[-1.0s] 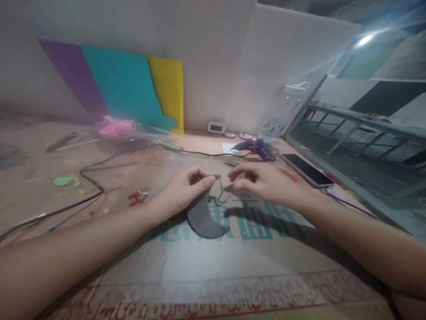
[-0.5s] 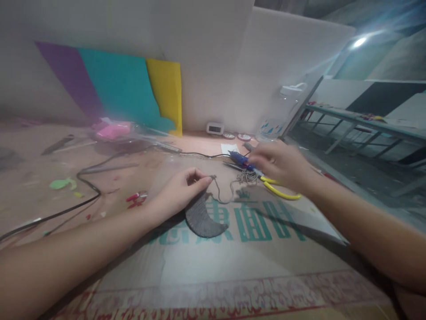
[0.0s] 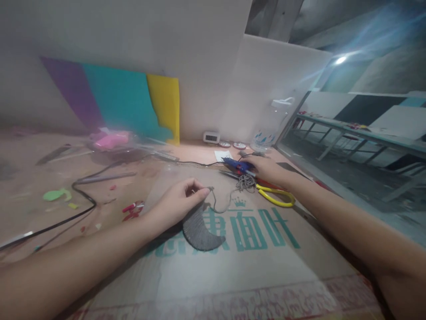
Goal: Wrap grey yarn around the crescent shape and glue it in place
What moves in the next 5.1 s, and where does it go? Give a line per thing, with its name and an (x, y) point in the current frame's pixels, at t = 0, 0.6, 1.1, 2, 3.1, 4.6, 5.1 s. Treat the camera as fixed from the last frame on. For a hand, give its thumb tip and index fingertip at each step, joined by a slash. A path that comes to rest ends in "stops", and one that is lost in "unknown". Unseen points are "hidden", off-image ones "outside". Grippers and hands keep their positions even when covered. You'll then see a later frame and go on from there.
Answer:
blue hot glue gun: (240, 166) (226, 143) (215, 133) (223, 127) (251, 99) (215, 148) (215, 148)
loose tangle of grey yarn: (246, 182) (226, 166) (209, 159) (208, 161) (232, 148) (242, 198) (247, 202)
right hand: (251, 170)/(241, 162) (227, 151)/(227, 152) (215, 140)/(216, 141) (222, 137)/(220, 138) (254, 109)/(246, 121) (219, 173)/(223, 173) (237, 171)/(244, 178)

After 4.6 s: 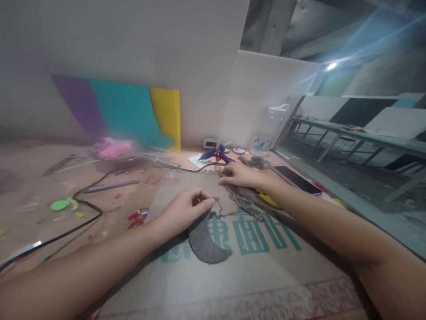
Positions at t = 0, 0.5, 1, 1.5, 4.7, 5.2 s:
grey yarn-wrapped crescent: (202, 243) (202, 242) (201, 237) (199, 243) (194, 194) (194, 196)
loose tangle of grey yarn: (244, 202) (248, 206) (239, 201) (230, 196) (241, 202) (241, 202)
left hand: (215, 200)/(210, 206) (215, 199)/(210, 205) (214, 198)/(211, 204) (214, 201)/(210, 207) (200, 193)/(202, 195) (201, 195)/(205, 197)
right hand: (220, 178)/(224, 178) (238, 176)/(245, 182) (218, 216)/(218, 205) (228, 209)/(225, 208) unknown

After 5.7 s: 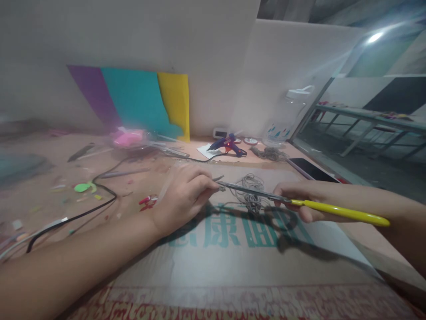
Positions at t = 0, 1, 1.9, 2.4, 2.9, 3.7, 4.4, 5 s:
grey yarn-wrapped crescent: (204, 184) (201, 184) (203, 185) (209, 189) (207, 193) (210, 197) (204, 174) (203, 173)
loose tangle of grey yarn: (250, 193) (250, 193) (250, 193) (250, 193) (251, 189) (252, 182) (262, 183) (267, 186)
scissors with red and yellow handles: (292, 202) (291, 202) (284, 181) (279, 185) (281, 182) stops
left hand: (213, 189)/(215, 189) (215, 187)/(210, 184) (215, 188)/(213, 187) (217, 194)/(216, 193) (219, 196)/(217, 194) (221, 200)/(221, 197) (217, 210)/(224, 216) (222, 215)/(222, 218)
right hand: (296, 218)/(288, 208) (288, 219)/(276, 208) (274, 186)/(268, 172) (269, 185)/(265, 176) unknown

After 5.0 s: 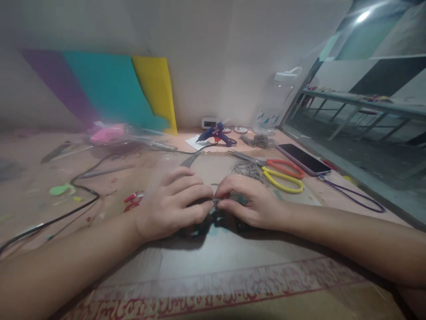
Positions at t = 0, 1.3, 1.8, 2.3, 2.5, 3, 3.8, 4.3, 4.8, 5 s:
grey yarn-wrapped crescent: (187, 164) (196, 217) (197, 223) (198, 231) (198, 231) (198, 230) (198, 184) (195, 184) stops
loose tangle of grey yarn: (249, 172) (240, 184) (241, 181) (241, 182) (241, 180) (241, 186) (248, 175) stops
left hand: (208, 205)/(210, 208) (204, 170)/(211, 184) (216, 182)/(216, 194) (218, 188)/(221, 200) (219, 189)/(219, 202) (217, 190)/(219, 201) (206, 187)/(210, 182) (206, 190)/(208, 181) stops
right hand: (218, 204)/(218, 203) (229, 173)/(231, 185) (221, 182)/(216, 173) (221, 185)/(218, 181) (223, 184)/(217, 170) (220, 191)/(215, 185) (238, 155)/(236, 158) (239, 144)/(237, 145) (213, 142)/(217, 139) (219, 140)/(221, 140)

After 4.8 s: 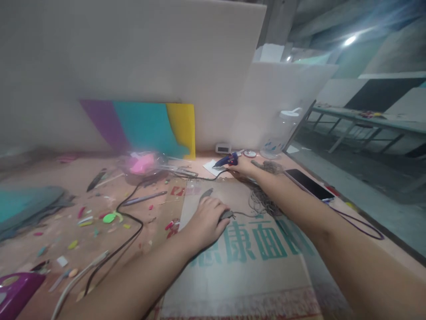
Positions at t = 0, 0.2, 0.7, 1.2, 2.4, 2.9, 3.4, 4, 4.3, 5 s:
blue hot glue gun: (228, 160) (233, 159) (240, 156) hidden (260, 176) (263, 174) (262, 178) (258, 195) (258, 200) (258, 198)
right hand: (228, 168)/(231, 165) (233, 166)/(235, 166) (236, 164)/(234, 164) unknown

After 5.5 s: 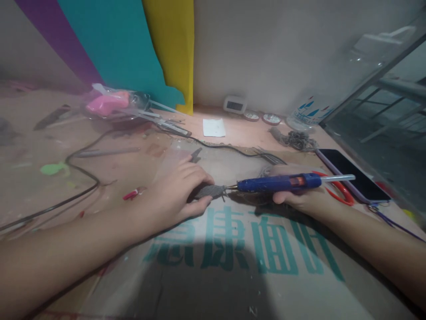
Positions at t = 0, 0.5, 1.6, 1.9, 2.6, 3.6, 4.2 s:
blue hot glue gun: (279, 184) (279, 183) (280, 185) (280, 184) (292, 151) (233, 120) (244, 117)
grey yarn-wrapped crescent: (202, 190) (202, 190) (203, 191) (203, 191) (203, 187) (209, 192) (229, 163)
loose tangle of grey yarn: (266, 199) (266, 199) (266, 199) (266, 199) (266, 199) (266, 199) (276, 193)
left hand: (209, 197)/(211, 189) (209, 198)/(211, 190) (208, 199)/(211, 190) (210, 199)/(212, 190) (212, 194)/(214, 185) (212, 198)/(216, 192) (238, 170)/(240, 160)
right hand: (266, 199)/(271, 192) (267, 199)/(273, 193) (270, 204)/(276, 195) (270, 202)/(276, 195) (283, 157)/(274, 173) (227, 129)/(232, 127) (258, 150)/(256, 155)

